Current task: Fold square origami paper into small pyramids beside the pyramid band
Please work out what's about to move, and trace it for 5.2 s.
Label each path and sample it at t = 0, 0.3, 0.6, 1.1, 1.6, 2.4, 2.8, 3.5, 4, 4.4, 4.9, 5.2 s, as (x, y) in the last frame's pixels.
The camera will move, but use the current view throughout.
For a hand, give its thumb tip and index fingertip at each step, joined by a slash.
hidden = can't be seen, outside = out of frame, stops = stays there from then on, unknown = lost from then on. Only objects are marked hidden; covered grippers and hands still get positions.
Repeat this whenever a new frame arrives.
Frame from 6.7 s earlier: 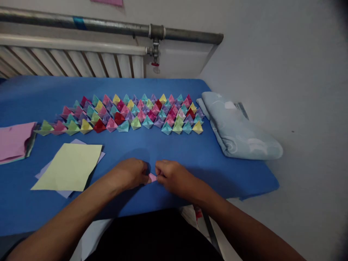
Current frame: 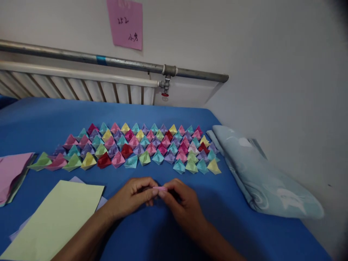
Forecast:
small folded pink origami paper: (159, 189) (161, 195) (160, 190) (160, 189) (159, 188) (160, 192) (155, 189) (152, 192) (155, 191) stops
left hand: (160, 189)/(160, 195) (159, 194)/(155, 203) (158, 189)/(154, 199) (156, 186)/(152, 196) (156, 188)/(151, 196) (156, 190)/(152, 199) (150, 184)/(151, 185) (151, 193)/(152, 193) (155, 189)/(155, 190) (153, 186)/(153, 190) (145, 182)/(147, 184) (147, 182)/(150, 182)
right hand: (161, 190)/(161, 196) (161, 193)/(162, 202) (160, 190)/(162, 199) (159, 192)/(167, 200) (156, 191)/(162, 199) (159, 193)/(160, 196) (159, 192)/(155, 189) (154, 196)/(151, 196) (158, 189)/(153, 189) (160, 187)/(156, 190) (167, 191)/(165, 194) (168, 193)/(166, 198)

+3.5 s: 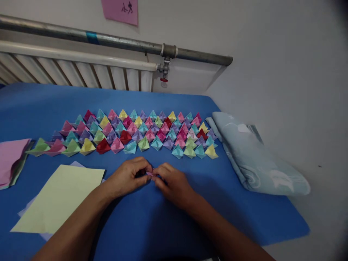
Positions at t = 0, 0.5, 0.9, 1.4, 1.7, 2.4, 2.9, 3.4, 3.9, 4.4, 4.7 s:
small folded pink origami paper: (152, 175) (155, 173) (154, 172) (154, 171) (154, 171) (152, 166) (153, 167) (157, 175) (157, 176) (151, 166) (151, 166)
left hand: (150, 175)/(152, 175) (154, 171)/(155, 173) (152, 168)/(152, 173) (144, 166)/(147, 167) (146, 165)/(149, 165) (149, 166)/(150, 158) (150, 168)/(152, 159) (154, 172)/(159, 169) (154, 171)/(157, 172) (148, 164)/(151, 156) (150, 163)/(151, 157)
right hand: (154, 178)/(151, 178) (157, 172)/(153, 172) (160, 170)/(156, 173) (166, 173)/(164, 176) (166, 175)/(165, 179) (161, 174)/(159, 178) (156, 173)/(158, 171) (161, 170)/(156, 173) (161, 171)/(157, 176) (154, 175)/(157, 167) (160, 171)/(152, 167)

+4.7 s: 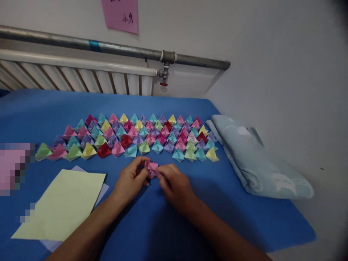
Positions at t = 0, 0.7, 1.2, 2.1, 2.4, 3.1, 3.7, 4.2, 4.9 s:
small folded pink origami paper: (152, 170) (152, 170) (149, 183) (154, 177) (155, 178) (155, 180) (157, 181) (158, 177) (159, 176)
left hand: (150, 167)/(151, 161) (151, 171)/(151, 164) (147, 175)/(154, 171) (151, 172)/(153, 172) (152, 174)/(155, 170) (151, 174)/(156, 176) (154, 174)/(156, 180) (152, 173)/(155, 168) (158, 187)/(159, 186)
right hand: (160, 175)/(153, 171) (165, 174)/(155, 174) (163, 181)/(153, 182) (158, 177)/(156, 167) (160, 176)/(155, 171) (159, 174)/(155, 172) (161, 173)/(157, 176) (162, 169)/(159, 173) (164, 169)/(154, 163)

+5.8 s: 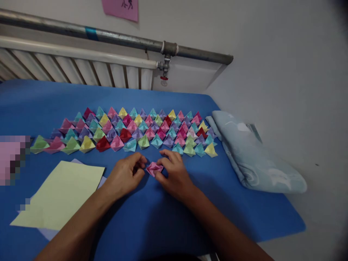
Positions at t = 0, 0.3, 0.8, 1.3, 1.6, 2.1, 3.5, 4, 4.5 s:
small folded pink origami paper: (154, 169) (152, 169) (151, 168) (151, 169) (151, 168) (150, 169) (153, 176) (153, 175) (154, 173)
left hand: (142, 168)/(146, 165) (144, 168)/(147, 164) (146, 168)/(148, 164) (148, 169)/(149, 168) (149, 168)/(150, 168) (149, 169)/(147, 169) (148, 172)/(148, 177) (148, 171)/(147, 177) (149, 171)/(148, 174)
right hand: (158, 170)/(155, 166) (156, 170)/(153, 168) (155, 168)/(153, 169) (153, 172)/(151, 170) (154, 173)/(150, 170) (154, 174)/(151, 172) (156, 169)/(154, 174) (158, 169)/(153, 169) (161, 167)/(156, 167)

